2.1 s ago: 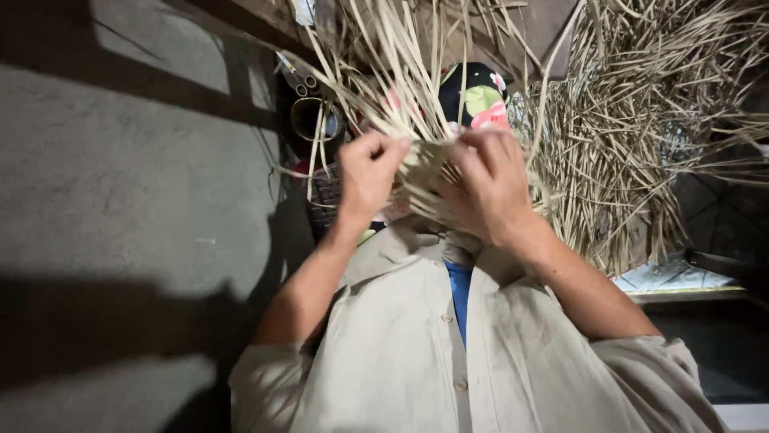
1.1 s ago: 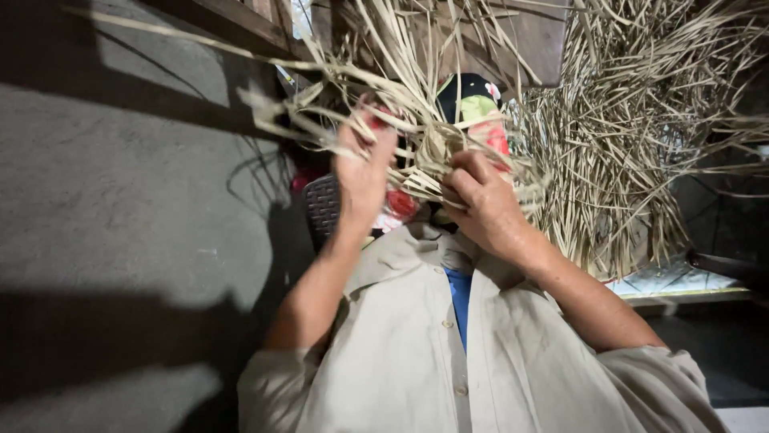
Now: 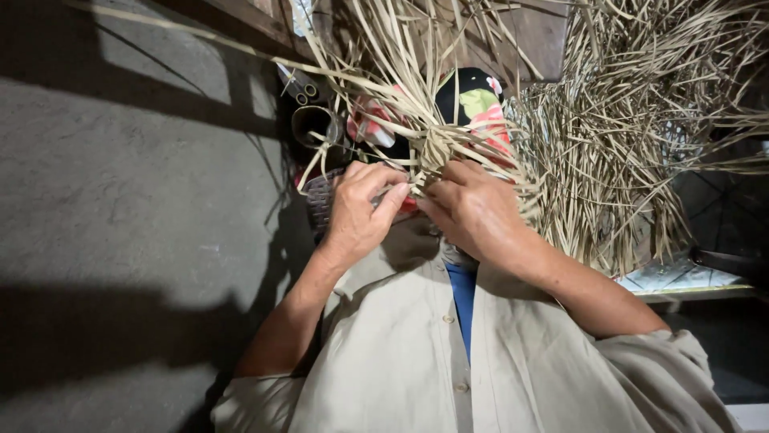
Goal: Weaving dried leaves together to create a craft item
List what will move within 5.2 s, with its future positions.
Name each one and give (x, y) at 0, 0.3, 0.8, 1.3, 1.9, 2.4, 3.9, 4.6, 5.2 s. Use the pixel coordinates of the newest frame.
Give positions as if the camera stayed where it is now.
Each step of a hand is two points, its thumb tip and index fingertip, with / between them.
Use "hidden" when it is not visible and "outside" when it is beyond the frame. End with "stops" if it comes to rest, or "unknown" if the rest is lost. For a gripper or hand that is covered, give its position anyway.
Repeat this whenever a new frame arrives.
left hand: (411, 186)/(407, 183) (405, 188)/(401, 190) (406, 186)/(402, 188) (389, 191)/(406, 194) (407, 187)/(407, 187) (403, 183)/(409, 178) (409, 177)/(405, 168) (404, 180)/(398, 161) (412, 178)/(404, 183)
right hand: (424, 206)/(432, 199) (412, 207)/(425, 199) (423, 196)/(410, 187) (418, 185)/(427, 189) (429, 217)/(451, 212) (430, 187)/(429, 170) (415, 182)/(409, 164) (406, 186)/(409, 176) (395, 218)/(394, 209)

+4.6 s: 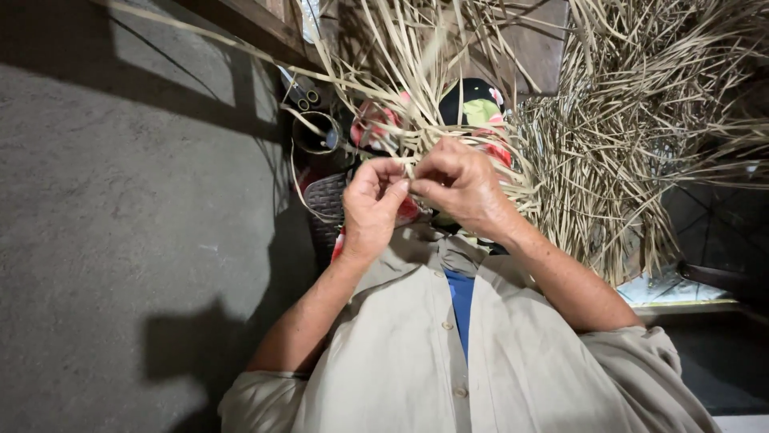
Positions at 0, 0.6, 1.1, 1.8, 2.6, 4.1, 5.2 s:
partly woven dried-leaf craft piece: (428, 149) (440, 155) (446, 162) (438, 164) (436, 161) (430, 162) (428, 149)
left hand: (407, 184)/(402, 165) (416, 181)/(408, 187) (419, 185)/(412, 191) (428, 199)/(397, 185) (403, 189)/(401, 192) (406, 197)/(401, 200) (403, 185)/(399, 180)
right hand: (410, 189)/(413, 180) (400, 220)/(399, 210) (409, 432)/(436, 420) (433, 199)/(447, 195) (415, 199)/(413, 194) (420, 192)/(416, 193) (398, 188)/(400, 176)

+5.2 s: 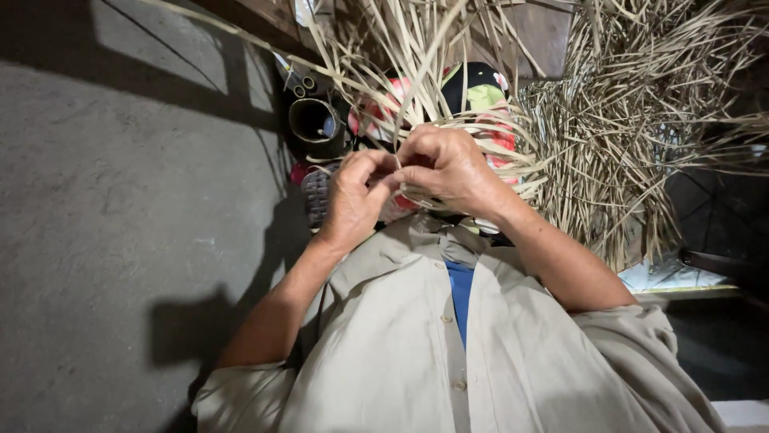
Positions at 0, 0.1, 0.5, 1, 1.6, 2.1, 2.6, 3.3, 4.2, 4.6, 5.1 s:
partly woven dried-leaf craft piece: (427, 138) (427, 139) (429, 143) (427, 152) (431, 153) (434, 154) (431, 156) (430, 160) (431, 154) (430, 151) (430, 143)
left hand: (401, 176)/(397, 171) (400, 181)/(396, 179) (403, 185)/(404, 182) (403, 181)/(407, 179) (406, 186)/(408, 182) (409, 178)/(409, 182) (407, 183)/(404, 187) (347, 125)/(348, 121) (381, 167)/(382, 174) (406, 178)/(398, 172) (400, 179)/(397, 172)
right hand: (395, 179)/(397, 167) (397, 177)/(400, 167) (394, 188)/(399, 182) (420, 196)/(420, 191) (417, 197)/(428, 195) (430, 214)/(426, 206) (459, 164)/(500, 128) (428, 207)/(432, 207) (432, 201)/(431, 196) (410, 207)/(413, 190) (407, 186)/(395, 173)

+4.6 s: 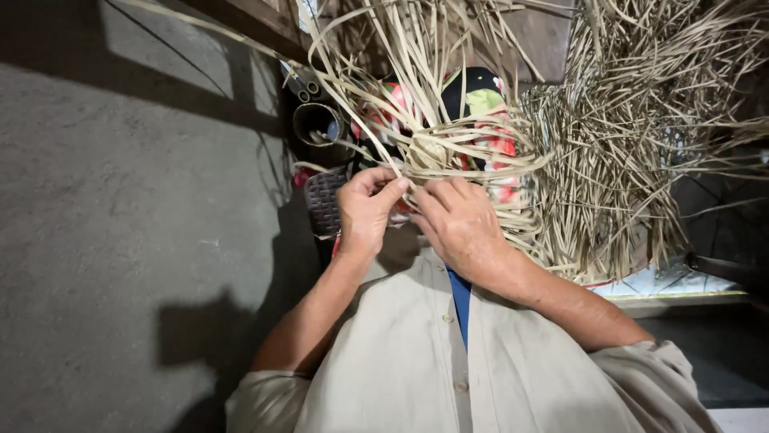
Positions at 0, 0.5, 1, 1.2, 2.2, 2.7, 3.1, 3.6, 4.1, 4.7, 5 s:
left hand: (407, 183)/(399, 177) (401, 184)/(398, 177) (393, 179)/(388, 174) (397, 176)/(393, 174) (398, 171)/(382, 179) (414, 186)/(393, 178) (406, 193)/(397, 189) stops
right hand: (411, 212)/(414, 195) (408, 191)/(396, 178) (406, 193)/(410, 181) (403, 194)/(400, 184) (408, 294)/(382, 285) (421, 210)/(431, 206) (414, 216)/(413, 222) (419, 185)/(405, 176) (395, 176)/(391, 168) (436, 200)/(447, 205) (427, 207)/(431, 205)

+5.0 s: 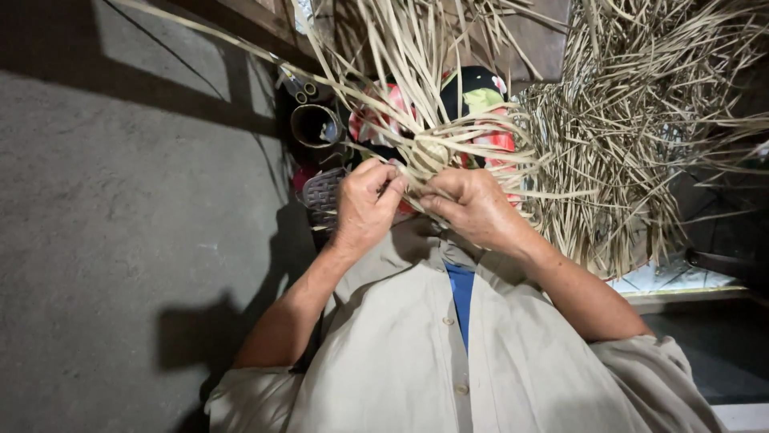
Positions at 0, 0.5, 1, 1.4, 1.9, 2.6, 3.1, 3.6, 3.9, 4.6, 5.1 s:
left hand: (408, 178)/(397, 191) (410, 183)/(396, 194) (409, 180)/(409, 159) (365, 89)/(344, 84) (407, 179)/(402, 180) (409, 174)/(408, 180) (413, 169)/(397, 179) (397, 179)/(395, 179) (394, 181)/(393, 185) (395, 183)/(402, 181) (403, 182)/(404, 183)
right hand: (427, 206)/(430, 204) (431, 166)/(469, 116) (423, 206)/(429, 205) (428, 206)/(424, 199) (426, 176)/(425, 171) (429, 170)/(431, 161) (392, 258)/(386, 253) (393, 245)/(397, 232) (412, 183)/(402, 171) (396, 180)/(398, 180) (425, 193)/(417, 190)

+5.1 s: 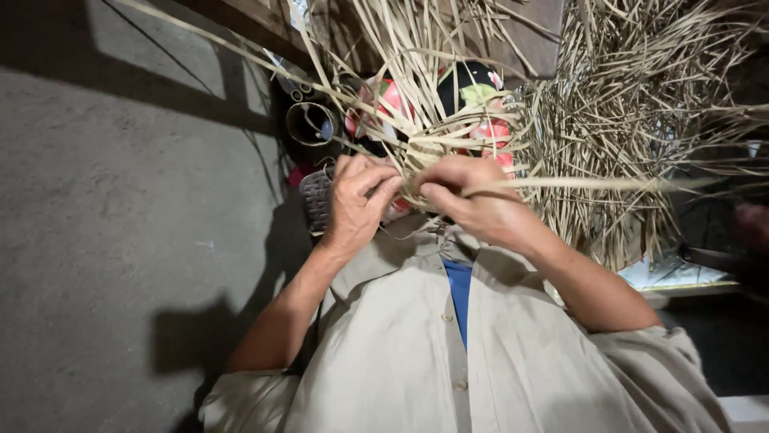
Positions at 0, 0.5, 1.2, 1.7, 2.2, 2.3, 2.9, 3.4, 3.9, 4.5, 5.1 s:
left hand: (401, 178)/(403, 180) (403, 178)/(403, 173) (403, 174)/(405, 180) (404, 174)/(401, 174) (406, 170)/(402, 168) (397, 161)/(396, 159) (386, 160)/(390, 172) (393, 169)/(401, 166) (410, 199)/(404, 212) (401, 164)/(401, 163) (405, 165)/(398, 162)
right hand: (424, 189)/(415, 186) (419, 207)/(417, 206) (412, 179)/(406, 166) (451, 211)/(524, 156) (435, 213)/(434, 206) (439, 212)/(438, 208) (441, 209)/(441, 210) (442, 197)/(445, 194) (423, 167)/(449, 166) (429, 166)/(430, 163) (433, 171)/(430, 169)

